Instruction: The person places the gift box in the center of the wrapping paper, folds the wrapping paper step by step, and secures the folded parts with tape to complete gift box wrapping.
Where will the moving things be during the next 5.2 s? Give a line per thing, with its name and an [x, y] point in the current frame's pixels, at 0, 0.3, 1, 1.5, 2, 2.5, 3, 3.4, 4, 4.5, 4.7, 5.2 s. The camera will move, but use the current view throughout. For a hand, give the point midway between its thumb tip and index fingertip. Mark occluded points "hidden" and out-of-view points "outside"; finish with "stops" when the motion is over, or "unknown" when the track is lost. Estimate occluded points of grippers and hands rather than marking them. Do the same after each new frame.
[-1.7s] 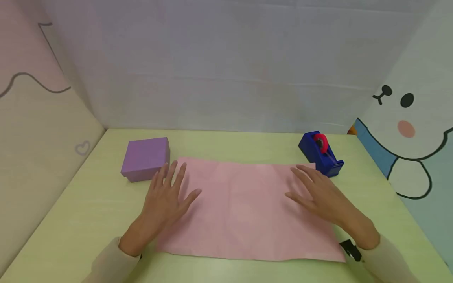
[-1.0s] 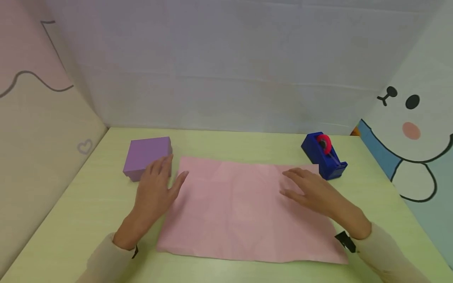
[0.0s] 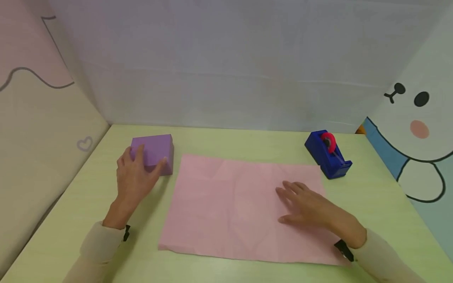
purple gift box: [151, 154] [152, 154] [154, 151] [161, 145] [167, 141] [176, 139] [187, 139] [193, 139] [205, 140] [212, 140] [214, 140] [218, 140]
left hand: [152, 154] [154, 158] [158, 154] [166, 147] [173, 145] [182, 144] [191, 145] [198, 145] [210, 146] [217, 146] [219, 145] [223, 144]

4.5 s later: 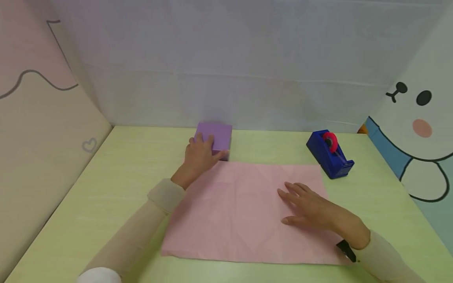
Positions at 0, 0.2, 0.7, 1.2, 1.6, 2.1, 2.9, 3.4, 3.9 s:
left hand: [219, 146] [220, 145] [224, 144] [220, 140] [215, 136] [208, 132] [209, 139] stops
right hand: [279, 205] [279, 206] [279, 206] [279, 201] [278, 191] [270, 175] [258, 160] [248, 154] [238, 149]

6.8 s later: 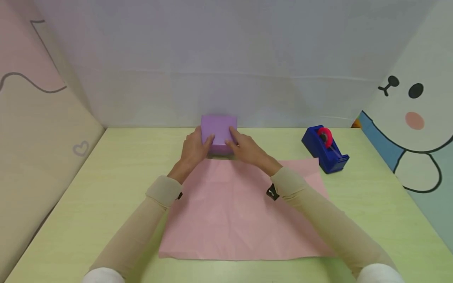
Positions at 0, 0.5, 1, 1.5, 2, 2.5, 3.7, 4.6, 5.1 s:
purple gift box: [219, 134] [224, 134] [231, 138] [237, 143] [242, 149] [247, 158] [252, 177] [253, 187] [253, 191]
left hand: [207, 132] [212, 134] [219, 139] [224, 145] [229, 151] [232, 160] [236, 180] [235, 189] [233, 193]
right hand: [227, 133] [233, 135] [240, 139] [247, 145] [252, 152] [257, 161] [262, 180] [264, 190] [263, 193]

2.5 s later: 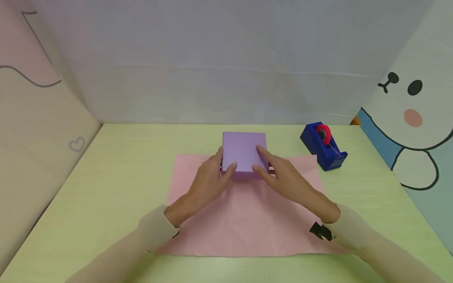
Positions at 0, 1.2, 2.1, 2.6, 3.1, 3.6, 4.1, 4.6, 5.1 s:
purple gift box: [245, 155] [250, 174] [251, 184] [250, 188] [250, 190] [251, 191] [248, 190] [246, 187] [243, 186]
left hand: [230, 157] [233, 177] [233, 187] [231, 191] [231, 192] [232, 194] [234, 193] [233, 193] [230, 192]
right hand: [255, 158] [260, 177] [262, 187] [261, 190] [260, 192] [260, 194] [257, 193] [255, 191] [253, 189]

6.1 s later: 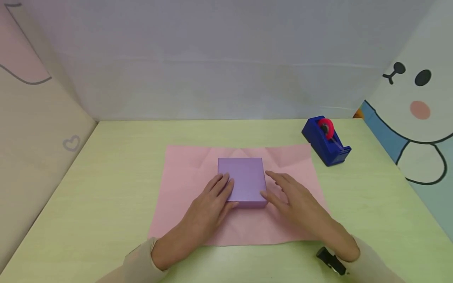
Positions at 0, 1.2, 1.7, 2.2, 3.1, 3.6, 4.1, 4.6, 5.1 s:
purple gift box: [242, 182] [219, 176] stops
pink and blue wrapping paper: [241, 195] [241, 195] [242, 195] [242, 195] [237, 195] [223, 196] [218, 195] stops
right hand: [263, 183] [301, 180] [311, 177] [312, 178] [295, 174] [274, 176] [261, 176] [251, 182] [248, 189]

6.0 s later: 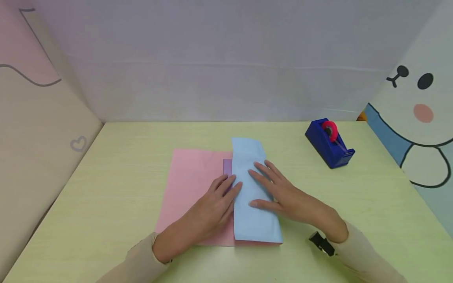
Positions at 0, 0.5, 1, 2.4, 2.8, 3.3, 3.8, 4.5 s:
left hand: [236, 192] [237, 193] [236, 192] [202, 182] [190, 183] [177, 187] [168, 193] [170, 185]

